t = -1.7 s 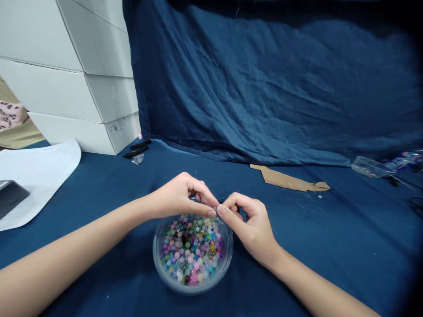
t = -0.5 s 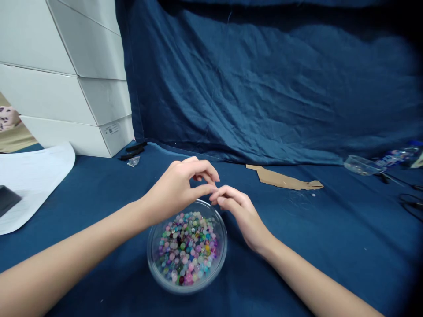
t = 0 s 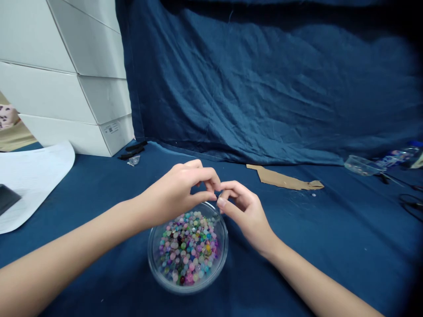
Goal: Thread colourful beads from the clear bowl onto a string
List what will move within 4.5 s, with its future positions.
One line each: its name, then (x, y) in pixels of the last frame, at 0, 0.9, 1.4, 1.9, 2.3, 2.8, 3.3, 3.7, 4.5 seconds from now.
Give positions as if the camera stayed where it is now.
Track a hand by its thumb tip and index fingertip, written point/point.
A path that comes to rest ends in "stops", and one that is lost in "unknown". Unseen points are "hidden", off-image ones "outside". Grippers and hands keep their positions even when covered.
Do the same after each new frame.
left hand: (213, 195)/(217, 192) (188, 214)/(185, 219) (189, 216)/(183, 223) (197, 219)/(197, 221) (204, 222)/(214, 212) (204, 228)/(207, 217) (205, 225)/(213, 210) (208, 223)/(210, 214) (207, 224)/(210, 214)
right hand: (218, 199)/(215, 191) (217, 203)/(218, 209) (217, 202)/(218, 209) (219, 201)/(221, 209) stops

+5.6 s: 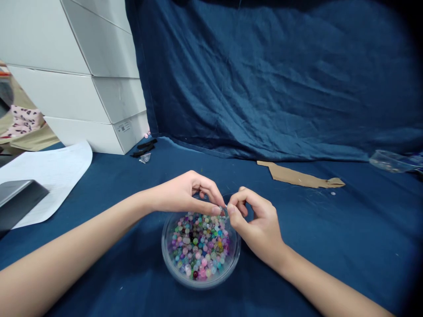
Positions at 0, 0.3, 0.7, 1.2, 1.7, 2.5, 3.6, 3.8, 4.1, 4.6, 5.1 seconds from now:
clear string with threaded beads: (227, 216) (226, 214) (226, 212) (231, 190) (227, 207) (227, 212) (223, 217) (224, 217) (224, 217) (221, 221) (219, 220)
small translucent bead: (223, 210) (223, 208) (224, 201) hidden hidden hidden hidden hidden hidden hidden hidden
left hand: (223, 216)/(225, 210) (223, 213)/(224, 209) (226, 206)/(227, 199) (237, 190)/(235, 180) (221, 209)/(223, 202) (214, 228)/(216, 223) (215, 224)/(216, 221) (215, 224)/(216, 221) (215, 225)/(216, 221) (217, 224)/(214, 224) (217, 218)/(212, 221)
right hand: (229, 206)/(232, 213) (228, 205)/(229, 212) (227, 202)/(228, 209) (233, 188)/(227, 188) (229, 194)/(229, 201) (231, 200)/(234, 209) (224, 211)/(227, 219) (225, 210)/(228, 220) (225, 210)/(228, 218) (222, 216)/(224, 225) (219, 215)/(222, 222)

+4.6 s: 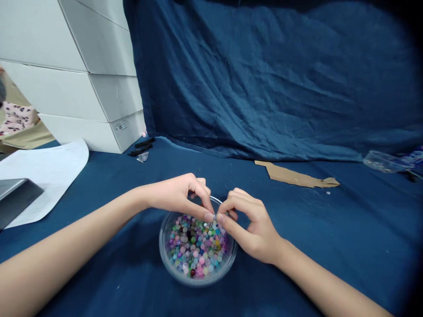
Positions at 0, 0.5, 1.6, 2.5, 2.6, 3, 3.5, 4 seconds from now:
clear string with threaded beads: (219, 220) (217, 219) (220, 210) (226, 202) (226, 202) (227, 206) (229, 214) (228, 208)
small pale blue bead: (215, 217) (214, 212) (218, 202) hidden hidden hidden hidden hidden
left hand: (215, 223)/(212, 223) (214, 217)/(209, 220) (213, 204)/(219, 211) (228, 181)/(233, 186) (224, 179)/(230, 185) (211, 214)/(212, 217) (214, 220)/(212, 222) (214, 210)/(204, 211)
right hand: (220, 215)/(222, 224) (217, 214)/(219, 221) (222, 203)/(224, 211) (231, 189)/(228, 193) (231, 189)/(228, 194) (229, 192)/(229, 198) (228, 196)/(231, 205) (227, 191)/(228, 202)

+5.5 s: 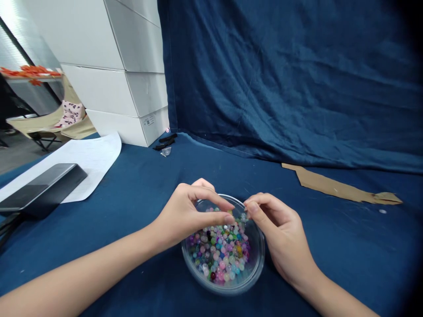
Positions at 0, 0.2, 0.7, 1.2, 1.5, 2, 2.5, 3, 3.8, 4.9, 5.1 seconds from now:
left hand: (236, 222)/(233, 211) (236, 221)/(233, 210) (235, 221)/(234, 210) (236, 222)/(237, 212) (236, 222)/(237, 214) (234, 218)/(233, 201) (233, 216)/(228, 206) (229, 208)/(228, 207) (224, 229)/(223, 227) (229, 244)/(226, 243) (221, 252)/(225, 245)
right hand: (248, 204)/(245, 211) (247, 204)/(245, 212) (247, 205)/(245, 214) (244, 212)/(242, 221) (241, 212)/(240, 222) (234, 223)/(227, 220) (246, 205)/(240, 200) (239, 211)/(238, 216) (242, 206)/(242, 216) stops

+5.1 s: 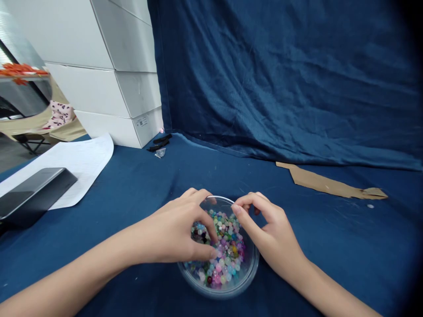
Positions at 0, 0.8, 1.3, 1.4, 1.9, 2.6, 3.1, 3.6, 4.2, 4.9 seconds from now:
left hand: (215, 255)/(220, 248) (226, 220)/(226, 216) (230, 224)/(232, 217) (230, 223)/(232, 213) (230, 222)/(231, 211) (229, 219)/(232, 208) (230, 219)/(237, 210) (229, 223)/(238, 216) (230, 223)/(236, 206) (225, 210)/(225, 201)
right hand: (235, 207)/(235, 216) (245, 206)/(244, 216) (248, 211)/(246, 221) (248, 212)/(246, 221) (245, 211)/(244, 220) (243, 213)/(244, 223) (241, 216)/(242, 226) (238, 219)/(239, 229) (235, 221)/(230, 222) (237, 212)/(229, 202)

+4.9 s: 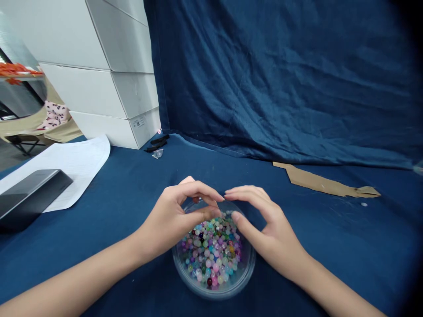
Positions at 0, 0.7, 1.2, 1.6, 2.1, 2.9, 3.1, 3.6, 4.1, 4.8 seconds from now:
clear string with threaded beads: (227, 215) (230, 219) (230, 219) (237, 215) (237, 216) (233, 217) (232, 216) (230, 218) (229, 219) (241, 209)
small pale bead: hidden hidden (215, 221) (221, 202) (225, 218) (225, 217) (226, 216) (226, 216) (225, 216) hidden
left hand: (221, 211)/(222, 202) (211, 225)/(216, 224) (216, 224)/(214, 225) (224, 208)/(223, 204) (229, 229)/(233, 215) (228, 225)/(235, 212) (229, 222)/(237, 209) (228, 224)/(244, 213) (228, 223)/(238, 209) (229, 214)/(228, 201)
right hand: (233, 212)/(226, 203) (231, 208)/(230, 216) (232, 210)/(231, 218) (243, 207)/(241, 216) (242, 210)/(239, 217) (237, 212)/(236, 220) (236, 211)/(236, 221) (232, 216)/(234, 225) (230, 216)/(229, 223) (243, 203)/(237, 205)

